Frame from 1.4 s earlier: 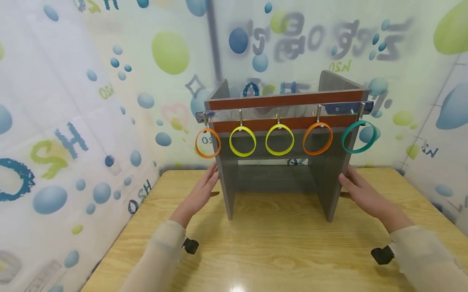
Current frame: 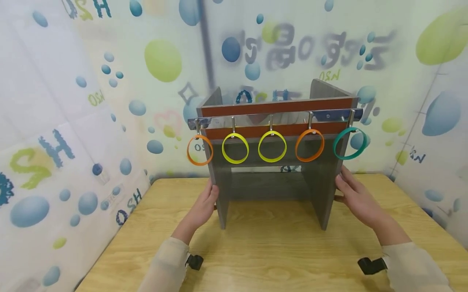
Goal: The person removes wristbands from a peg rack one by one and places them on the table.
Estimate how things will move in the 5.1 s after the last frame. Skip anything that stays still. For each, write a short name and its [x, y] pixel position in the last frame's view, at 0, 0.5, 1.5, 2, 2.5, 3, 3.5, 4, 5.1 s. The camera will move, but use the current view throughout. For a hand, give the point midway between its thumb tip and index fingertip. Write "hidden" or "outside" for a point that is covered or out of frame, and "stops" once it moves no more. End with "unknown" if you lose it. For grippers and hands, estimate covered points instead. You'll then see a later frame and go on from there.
teal wristband: [350, 144] [350, 144] [339, 142] [284, 173] [245, 213] [227, 245] [218, 260] [219, 264] [219, 264]
right hand: [333, 167] [347, 154] [346, 151] [291, 177] [249, 212] [230, 244] [222, 257] [227, 264] [301, 163]

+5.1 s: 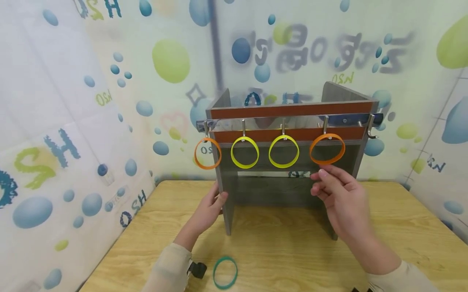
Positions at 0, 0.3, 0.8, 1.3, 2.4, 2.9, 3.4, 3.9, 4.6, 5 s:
orange wristband: [327, 150] [325, 151] [323, 152] [327, 147] [285, 183] [266, 214] [262, 225] [259, 233] [261, 259] [255, 271]
right hand: [314, 169] [319, 167] [316, 165] [319, 158] [283, 194] [267, 222] [263, 235] [261, 243] [263, 268] [259, 278]

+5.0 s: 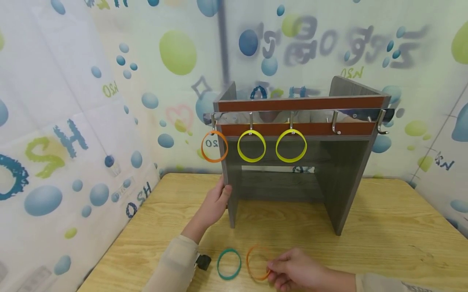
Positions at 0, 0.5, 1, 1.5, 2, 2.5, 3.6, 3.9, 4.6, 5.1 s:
right hand: [262, 271] [256, 275] [257, 270] [257, 262] [260, 257] [266, 209] [287, 165] [286, 164] stops

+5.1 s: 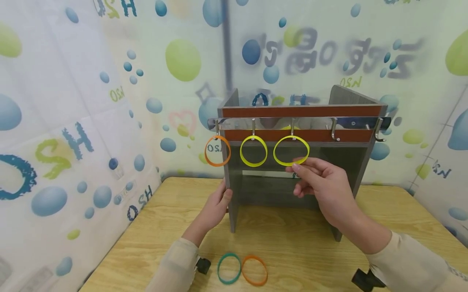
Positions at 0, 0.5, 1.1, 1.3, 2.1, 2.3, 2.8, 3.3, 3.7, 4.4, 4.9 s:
yellow wristband: [291, 151] [296, 148] [300, 156] [299, 153] [304, 174] [303, 185] [297, 209] [283, 240] [297, 259] [287, 266] [283, 277]
right hand: [288, 165] [292, 161] [299, 176] [295, 169] [300, 188] [301, 197] [298, 219] [288, 246] [289, 263] [291, 271] [288, 277]

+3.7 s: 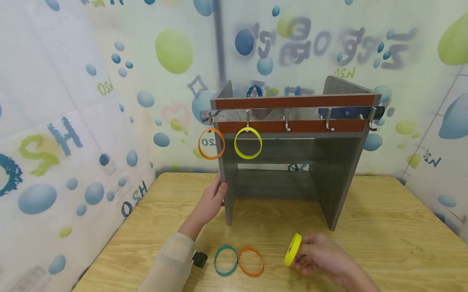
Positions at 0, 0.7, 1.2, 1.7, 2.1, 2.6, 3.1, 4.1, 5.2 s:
yellow wristband: [292, 250] [282, 257] [279, 268] [272, 268] [267, 267] [274, 264] stops
right hand: [285, 254] [286, 262] [284, 268] [274, 267] [267, 262] [277, 260] [274, 264] [275, 252] [251, 160]

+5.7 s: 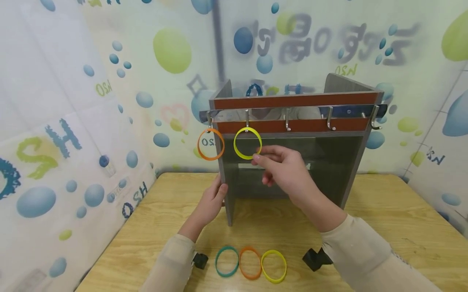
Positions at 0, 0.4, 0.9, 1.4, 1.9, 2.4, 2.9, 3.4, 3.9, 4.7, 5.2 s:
yellow wristband: [248, 144] [248, 143] [244, 143] [242, 140] [245, 154] [258, 195] [275, 212] [288, 227] [300, 248] [302, 265] [300, 268]
right hand: [251, 154] [252, 153] [249, 150] [250, 147] [254, 160] [267, 197] [283, 214] [296, 230] [308, 251] [312, 273] [308, 276]

